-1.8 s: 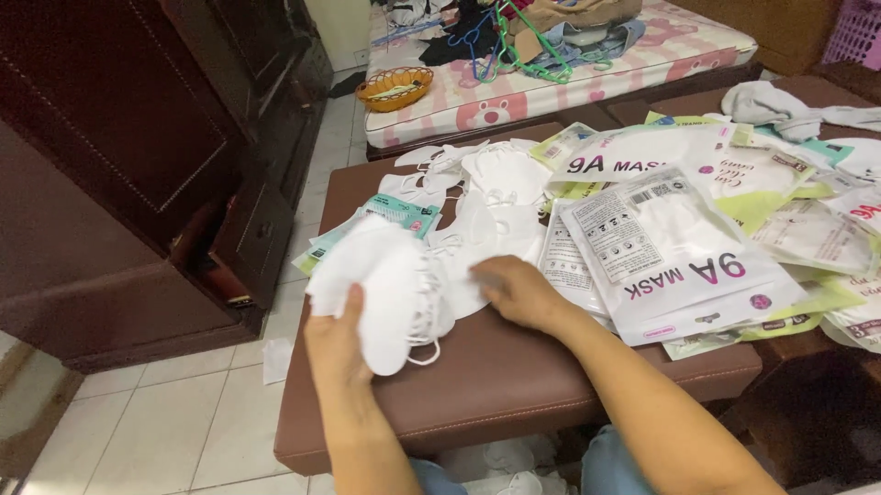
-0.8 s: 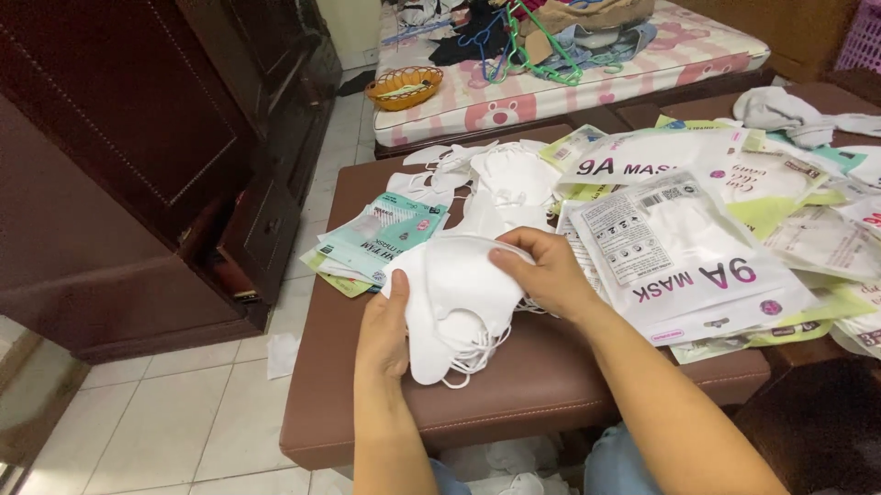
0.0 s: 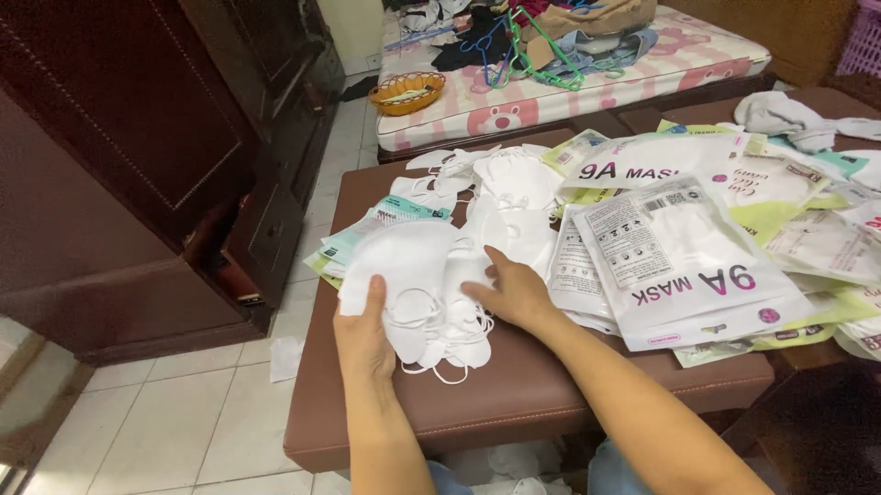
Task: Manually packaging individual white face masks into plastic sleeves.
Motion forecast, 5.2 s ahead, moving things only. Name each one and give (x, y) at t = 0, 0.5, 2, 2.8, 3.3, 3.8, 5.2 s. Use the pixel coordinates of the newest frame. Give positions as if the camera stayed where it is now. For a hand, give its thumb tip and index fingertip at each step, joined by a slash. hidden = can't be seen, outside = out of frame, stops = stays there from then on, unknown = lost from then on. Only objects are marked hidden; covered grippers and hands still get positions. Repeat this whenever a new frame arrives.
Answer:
stack of white face masks: (399, 289) (399, 296) (379, 286) (374, 286) (380, 286) (384, 303) (385, 289)
white face mask: (465, 272) (487, 209) (380, 261) (373, 262) (378, 261) (381, 277) hidden
white face mask: hidden hidden (458, 287) (451, 295) (479, 256) (486, 263) (383, 268)
left hand: (386, 272)/(364, 267) (380, 280)/(362, 276) (374, 280)/(351, 275) (367, 282)/(348, 275) (374, 283)/(352, 276) (382, 294)/(352, 285) (377, 279)/(351, 274)
right hand: (469, 283)/(489, 249) (521, 230)/(519, 229) (463, 300)/(466, 271) (470, 300)/(469, 290) (502, 259)/(519, 228) (516, 260)/(523, 232) (506, 246)/(505, 243)

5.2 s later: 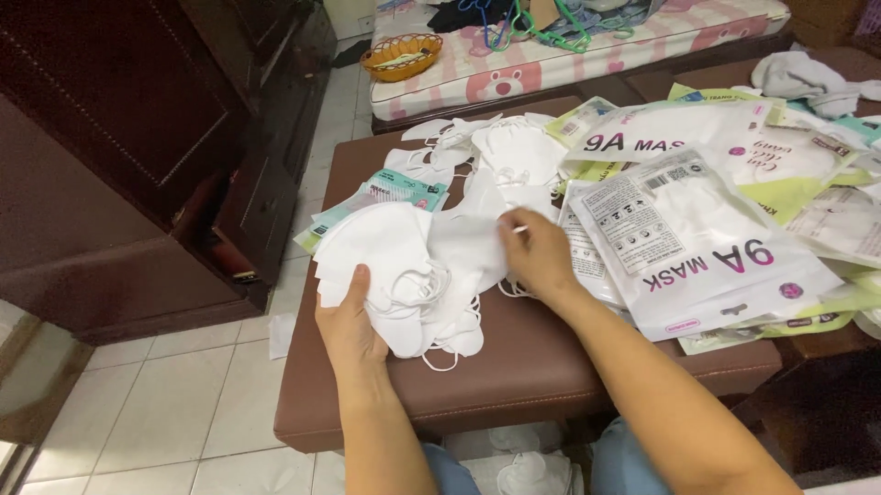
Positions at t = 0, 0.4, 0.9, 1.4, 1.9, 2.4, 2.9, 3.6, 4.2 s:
stack of white face masks: (377, 272) (423, 283) (356, 273) (368, 271) (383, 289) (424, 316) (426, 312) (377, 293) (399, 299)
white face mask: (465, 243) (447, 249) (356, 251) (365, 249) (384, 269) hidden hidden hidden hidden
white face mask: hidden hidden (442, 282) (448, 273) (479, 237) (479, 279) (435, 300) (382, 279) (390, 287)
white face mask: hidden hidden hidden hidden hidden hidden hidden (456, 283) (469, 242)
left hand: (368, 263)/(341, 256) (417, 253)/(402, 243) (348, 270)/(343, 261) (360, 270)/(349, 258) (381, 278)/(349, 266) (430, 292)/(408, 273) (431, 285)/(401, 271) (377, 289)/(358, 278) (404, 288)/(372, 277)
right hand: (505, 225)/(503, 221) (490, 229)/(488, 224) (454, 290)/(461, 249) (462, 290)/(466, 248) (517, 242)/(513, 226) (510, 257)/(506, 244) (471, 275)/(475, 263) (471, 282)/(477, 250) (513, 230)/(513, 219)

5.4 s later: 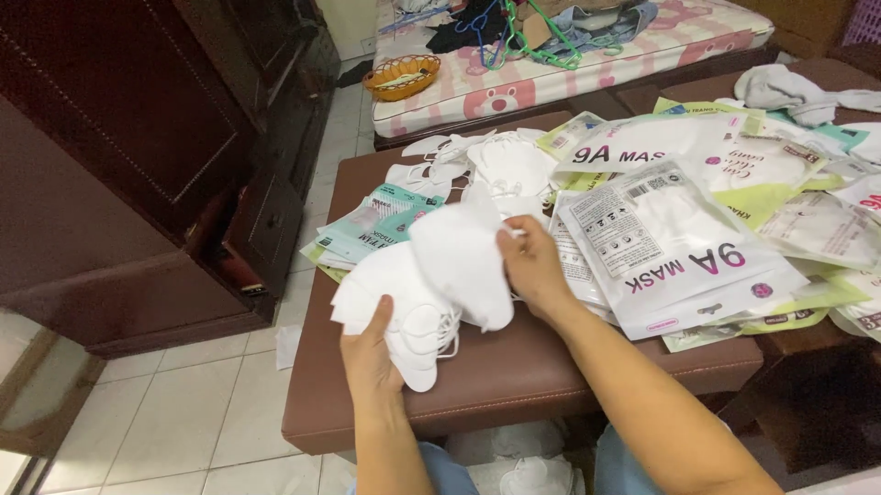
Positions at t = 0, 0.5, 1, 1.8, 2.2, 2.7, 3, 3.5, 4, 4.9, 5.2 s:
stack of white face masks: (394, 305) (366, 303) (366, 302) (341, 306) (352, 305) (408, 312) (390, 309) (396, 308) (392, 307) (381, 306) (421, 327)
white face mask: (463, 258) (366, 286) (366, 289) hidden hidden hidden hidden hidden hidden hidden hidden
white face mask: hidden (443, 279) (465, 245) (341, 295) (349, 291) hidden hidden hidden hidden hidden hidden
white face mask: hidden hidden hidden (428, 280) (444, 238) (414, 284) (387, 284) (392, 284) (388, 283) (377, 283) hidden
white face mask: hidden hidden hidden hidden hidden hidden (461, 266) (468, 267) (466, 266) (481, 222) (446, 301)
left hand: (392, 292)/(367, 286) (352, 303)/(341, 296) (358, 304)/(334, 298) (331, 308)/(313, 303) (350, 306)/(327, 301) (402, 297)/(378, 289) (375, 301)/(360, 296) (369, 295)/(378, 286) (378, 303)/(364, 292) (374, 300)/(347, 292) (400, 293)/(396, 281)
right hand: (504, 233)/(503, 226) (460, 291)/(464, 256) (478, 251)/(483, 241) (443, 293)/(453, 259) (470, 232)/(469, 229) (476, 268)/(469, 258) (494, 291)/(474, 279) (491, 293)/(479, 290) (488, 297)/(485, 294) (517, 208)/(505, 200) (467, 258)/(452, 252)

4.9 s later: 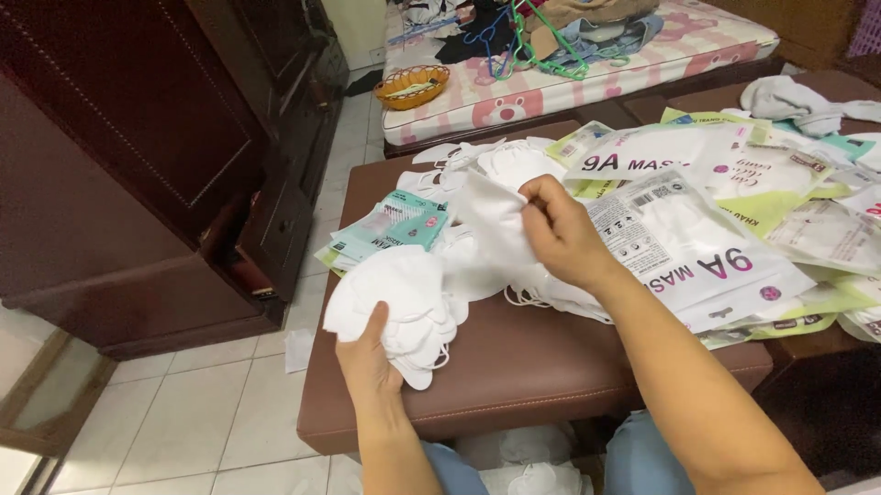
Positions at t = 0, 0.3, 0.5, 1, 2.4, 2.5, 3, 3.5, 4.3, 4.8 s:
stack of white face masks: (394, 308) (433, 329) (434, 326) (422, 320) (451, 329) (442, 326) (435, 323) (429, 322) (436, 312) (436, 315)
white face mask: (493, 227) (458, 304) (448, 304) (422, 298) hidden hidden hidden hidden hidden hidden
white face mask: hidden hidden hidden (466, 260) (449, 299) (440, 304) (431, 301) hidden hidden hidden
white face mask: hidden hidden hidden hidden hidden hidden (494, 233) (481, 261) (430, 293) hidden
white face mask: hidden hidden hidden hidden hidden hidden hidden hidden (492, 274) (464, 284)
left hand: (388, 302)/(361, 294) (414, 295)/(409, 284) (439, 300)/(413, 284) (402, 309)/(357, 280) (439, 299)/(438, 308) (427, 295)/(429, 305) (418, 295)/(418, 300) (411, 290)/(418, 295) (418, 291)/(401, 290) (408, 291)/(407, 279)
right hand: (528, 213)/(516, 206) (479, 262)/(464, 256) (475, 267)/(466, 261) (494, 296)/(481, 286) (483, 258)/(472, 250) (501, 261)/(490, 251) (509, 247)/(504, 237) (526, 222)/(521, 216) (519, 287)/(502, 266) (494, 265)/(493, 258)

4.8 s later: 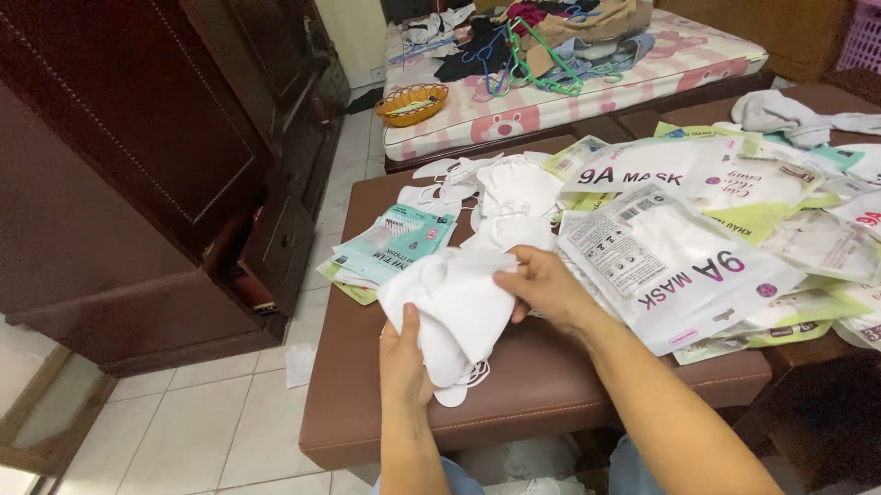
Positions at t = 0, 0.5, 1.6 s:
white face mask: (465, 296) (422, 307) hidden
white face mask: hidden (499, 251) (465, 328)
left hand: (410, 303)/(408, 292) (419, 316)/(342, 299) (436, 304)/(410, 283)
right hand: (495, 276)/(494, 270) (509, 275)/(508, 250) (463, 306)/(442, 297)

